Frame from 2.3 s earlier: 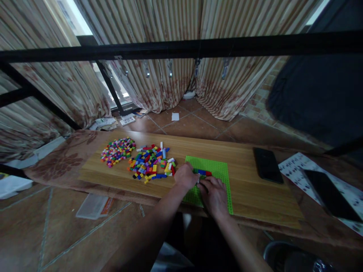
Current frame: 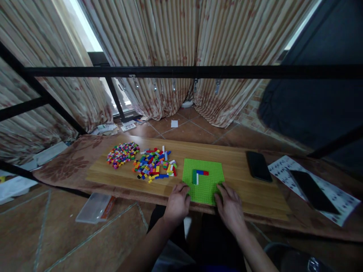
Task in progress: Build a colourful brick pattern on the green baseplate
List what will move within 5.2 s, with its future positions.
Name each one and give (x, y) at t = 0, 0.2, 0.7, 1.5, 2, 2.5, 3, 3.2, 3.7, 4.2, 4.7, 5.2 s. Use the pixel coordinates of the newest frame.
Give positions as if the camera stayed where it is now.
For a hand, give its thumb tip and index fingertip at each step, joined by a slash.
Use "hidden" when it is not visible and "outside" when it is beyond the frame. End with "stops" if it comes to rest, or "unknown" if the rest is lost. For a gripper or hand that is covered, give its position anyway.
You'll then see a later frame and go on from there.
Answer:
left hand: (189, 197)/(193, 191) (189, 201)/(194, 193) (190, 201)/(194, 193) (192, 188)/(193, 175) (192, 181)/(191, 166) (191, 182)/(191, 167) (191, 185)/(190, 171) (192, 185)/(191, 171) (192, 182)/(193, 168) (173, 189)/(175, 181) (161, 191)/(164, 184) (160, 190)/(163, 182)
right hand: (218, 195)/(217, 186) (214, 193)/(214, 183) (198, 189)/(197, 172) (203, 185)/(212, 175) (202, 185)/(209, 176) (202, 186)/(210, 176) (201, 187)/(212, 175) (201, 187)/(211, 175) (201, 184)/(211, 173) (203, 191)/(204, 181) (183, 191)/(181, 184) (176, 176)/(175, 172)

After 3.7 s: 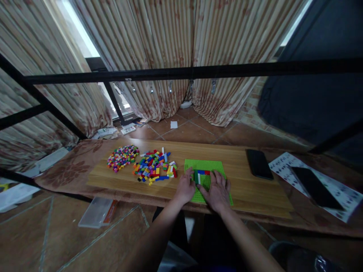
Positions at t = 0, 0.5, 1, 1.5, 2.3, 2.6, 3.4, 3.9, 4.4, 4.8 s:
long red brick: (175, 173) (175, 173) (175, 173) (175, 174) (192, 185) (208, 181) (202, 180) stops
left hand: (193, 183)/(194, 168) (173, 190)/(175, 182) (162, 193)/(164, 185) (161, 192)/(163, 184) (161, 190)/(163, 184) stops
right hand: (201, 184)/(211, 173) (203, 191)/(204, 181) (183, 192)/(181, 185) (176, 177)/(175, 173) (197, 190)/(195, 185) (211, 186)/(210, 180) (205, 178)/(203, 177) (203, 178)/(202, 175) (203, 180)/(200, 178) (203, 180)/(200, 178)

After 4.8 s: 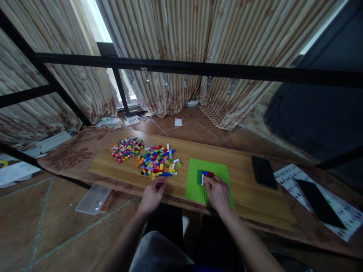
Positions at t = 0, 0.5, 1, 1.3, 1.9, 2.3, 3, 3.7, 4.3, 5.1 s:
yellow brick: hidden hidden hidden hidden hidden hidden hidden hidden (159, 167) (210, 175)
left hand: (164, 184)/(167, 179) (165, 186)/(167, 180) (166, 185)/(167, 180) (184, 185)/(183, 175) (192, 162)/(193, 157) (198, 166)/(198, 158) (198, 179)/(193, 166) (146, 188)/(147, 179) (143, 181)/(143, 174) (183, 182)/(184, 175)
right hand: (207, 180)/(203, 178) (205, 204)/(200, 198) (188, 211)/(182, 210) (208, 208)/(202, 203) (231, 169)/(226, 162) (230, 172)/(223, 160) (219, 170)/(221, 161) (164, 169)/(157, 167) (161, 169)/(159, 168) (213, 178)/(211, 172)

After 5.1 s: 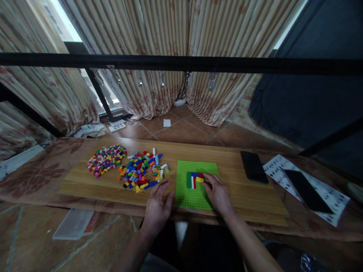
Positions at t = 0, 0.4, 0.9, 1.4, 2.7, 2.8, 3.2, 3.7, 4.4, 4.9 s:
yellow brick: (200, 180) (199, 180) (198, 179) (199, 178) (205, 180) (211, 182) hidden hidden hidden hidden
left hand: (170, 193)/(171, 184) (171, 194)/(173, 187) (172, 194)/(174, 187) (183, 188)/(180, 178) (185, 193)/(185, 180) (187, 193)/(188, 180) (203, 194)/(198, 176) (204, 195)/(198, 176) (204, 195)/(198, 177) (193, 188)/(188, 170)
right hand: (203, 182)/(200, 175) (202, 182)/(198, 180) (200, 180)/(198, 179) (212, 178)/(213, 173) (208, 184)/(207, 182) (213, 185)/(212, 183) (203, 178)/(200, 173) (200, 177)/(199, 178) (200, 178)/(198, 178) (208, 177)/(205, 172)

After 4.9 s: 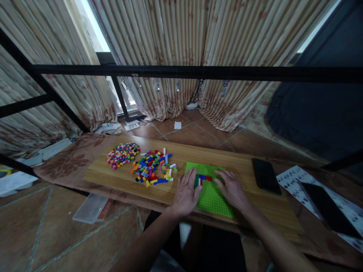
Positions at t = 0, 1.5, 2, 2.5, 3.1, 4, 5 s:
yellow brick: hidden (210, 184) (210, 184) (210, 185) (178, 175) (175, 176) (175, 176)
left hand: (200, 188)/(196, 171) (195, 192)/(200, 170) (195, 192)/(200, 171) (195, 193)/(199, 171) (162, 199)/(167, 183) (141, 184)/(140, 169) (149, 192)/(142, 174)
right hand: (215, 180)/(213, 174) (210, 187)/(212, 181) (211, 186)/(213, 181) (208, 188)/(211, 185) (177, 178)/(179, 173) (162, 162)/(165, 161) (160, 163)/(159, 162)

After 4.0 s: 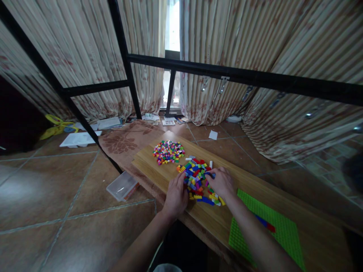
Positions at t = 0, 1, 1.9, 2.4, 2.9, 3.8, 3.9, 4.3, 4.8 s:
long red brick: hidden hidden (198, 164) (206, 163) (246, 211) (280, 257) (279, 252) (274, 235) (267, 230)
left hand: (184, 190)/(187, 174) (193, 206)/(190, 181) (195, 155)/(197, 151) (197, 156)/(199, 156) (233, 199)/(234, 193) (278, 256)/(277, 253) (272, 249)/(270, 242) (248, 221)/(248, 213) (248, 223)/(248, 214)
right hand: (208, 175)/(210, 174) (208, 176)/(205, 174) (201, 166)/(199, 166) (211, 168)/(207, 168) (255, 219)/(244, 216) (290, 267)/(280, 256) (291, 264)/(281, 256) (282, 245)/(276, 244) (269, 236)/(267, 240)

